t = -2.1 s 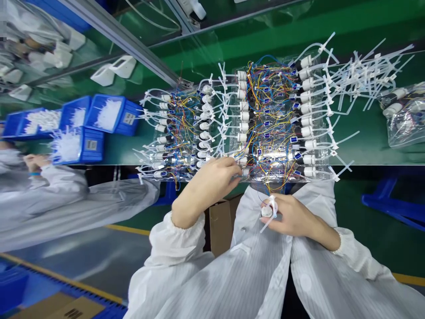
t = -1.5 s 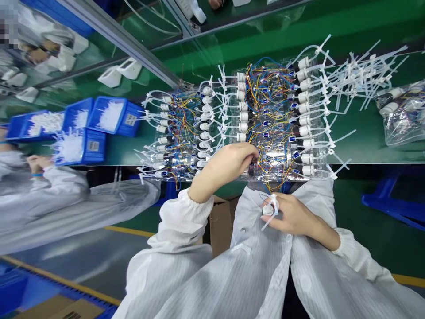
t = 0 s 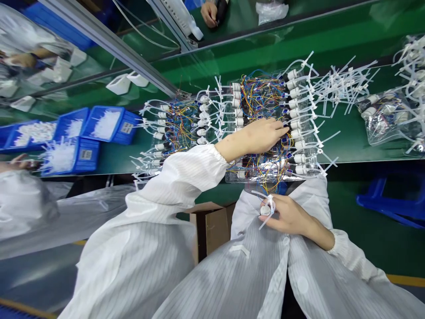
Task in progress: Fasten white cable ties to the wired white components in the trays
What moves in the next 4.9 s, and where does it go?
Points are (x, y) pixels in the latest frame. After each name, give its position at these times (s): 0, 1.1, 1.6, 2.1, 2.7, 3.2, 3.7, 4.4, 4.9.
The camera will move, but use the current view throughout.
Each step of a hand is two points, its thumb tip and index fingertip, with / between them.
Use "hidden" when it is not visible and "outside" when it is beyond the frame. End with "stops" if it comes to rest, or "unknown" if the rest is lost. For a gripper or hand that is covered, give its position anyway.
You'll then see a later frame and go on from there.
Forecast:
left hand: (276, 137)/(288, 132) (292, 132)/(293, 128) (290, 148)/(296, 141) (280, 147)/(290, 132) (262, 182)/(257, 175) (265, 178)/(259, 173) (260, 168)/(260, 174) (260, 174)/(258, 175) (259, 172)/(258, 174)
right hand: (259, 218)/(264, 215) (258, 219)/(263, 215) (258, 219)/(264, 216) (259, 218)/(265, 215) (269, 216)/(273, 217) (269, 219)/(272, 219) (269, 217)/(274, 217) stops

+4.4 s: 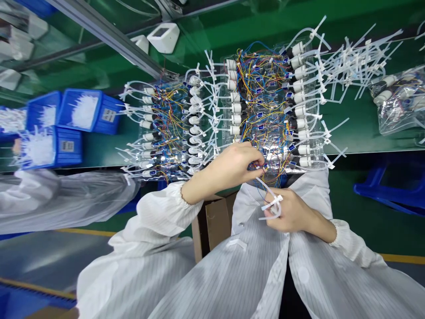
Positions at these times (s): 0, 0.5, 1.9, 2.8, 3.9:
left hand: (262, 167)/(260, 167) (261, 165)/(259, 167) (265, 165)/(277, 166) (271, 112)/(282, 114) (247, 139)/(264, 135)

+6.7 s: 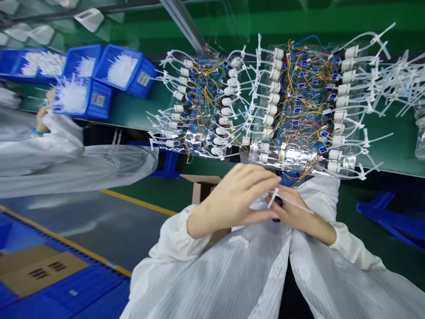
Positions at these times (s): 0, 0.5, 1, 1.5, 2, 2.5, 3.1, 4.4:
white cylindrical component with black end, wires and cable tie: (274, 205) (269, 202) (276, 195) (270, 195) (263, 192) (261, 195) (268, 197) (269, 198)
left hand: (274, 208)/(280, 182) (262, 195)/(254, 199) (276, 191)/(279, 193) (272, 195)/(277, 189) (264, 193)/(269, 190) (265, 187)/(269, 186) (274, 198)/(275, 196) (275, 196)/(275, 193)
right hand: (266, 199)/(268, 206) (283, 199)/(273, 200) (287, 228)/(288, 224) (278, 218)/(272, 222) (261, 218)/(262, 214) (265, 216)/(255, 212) (282, 201)/(276, 199) (278, 197)/(273, 200)

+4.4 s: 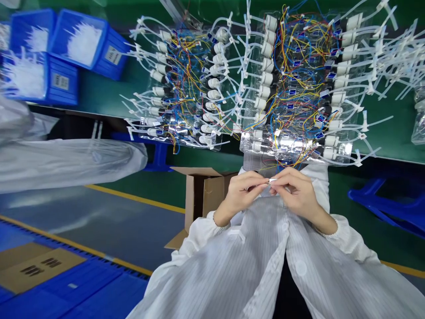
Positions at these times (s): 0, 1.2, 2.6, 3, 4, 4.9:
white cylindrical component with black end, wires and cable tie: (263, 188) (243, 194) hidden hidden hidden hidden
left hand: (269, 185)/(270, 183) (249, 192)/(249, 191) (258, 152)/(260, 149) (253, 134)/(258, 125) (276, 134)/(273, 134) outside/(177, 296)
right hand: (272, 186)/(268, 190) (245, 192)/(247, 193) (275, 175)/(278, 178) (293, 163)/(290, 174) (303, 166)/(302, 178) (253, 194)/(242, 184)

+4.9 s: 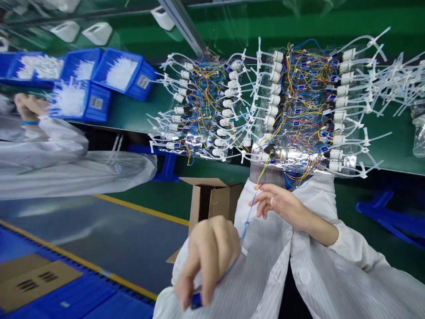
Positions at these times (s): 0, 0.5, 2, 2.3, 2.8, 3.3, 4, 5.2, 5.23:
white cylindrical component with black end, wires and cable tie: hidden (254, 249) (243, 211) (265, 207) (270, 201) (271, 193) (270, 194) (263, 200) (262, 200)
left hand: outside/(193, 306) (245, 304)/(267, 254) (243, 210)/(248, 211) (276, 212)/(285, 208) (294, 208)/(288, 204) (281, 190)/(281, 195) (281, 189)/(281, 191) (282, 205)/(287, 194) (282, 204)/(287, 195)
right hand: (265, 204)/(253, 194) (269, 233)/(271, 225) (311, 222)/(302, 216) unknown

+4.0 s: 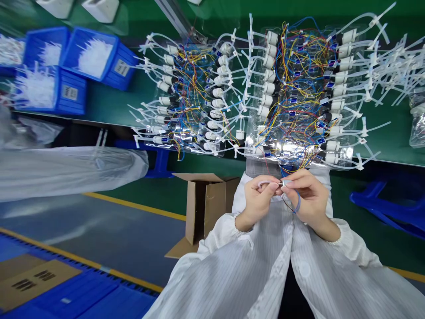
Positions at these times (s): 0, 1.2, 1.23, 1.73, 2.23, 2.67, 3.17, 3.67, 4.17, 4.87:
white cylindrical component with black end, wires and cable tie: (265, 189) (257, 195) (256, 195) (261, 193) (265, 193) (265, 194) (265, 193) (242, 184) (208, 167) (259, 151)
left hand: (276, 182)/(277, 185) (277, 199)/(283, 188) (277, 198)/(283, 189) (286, 192)/(284, 188) (284, 191)/(283, 190) (283, 191)/(284, 191) (283, 190)/(285, 188) (243, 190)/(243, 185) (137, 117)/(181, 123) (262, 140)/(263, 142)
right hand: (276, 192)/(284, 190) (282, 195)/(286, 196) (283, 195)/(286, 195) (285, 195)/(287, 195) (283, 195)/(285, 196) (280, 196)/(283, 197) (282, 193)/(284, 194) (282, 172)/(270, 170) (276, 144)/(279, 142) (292, 141)/(293, 143)

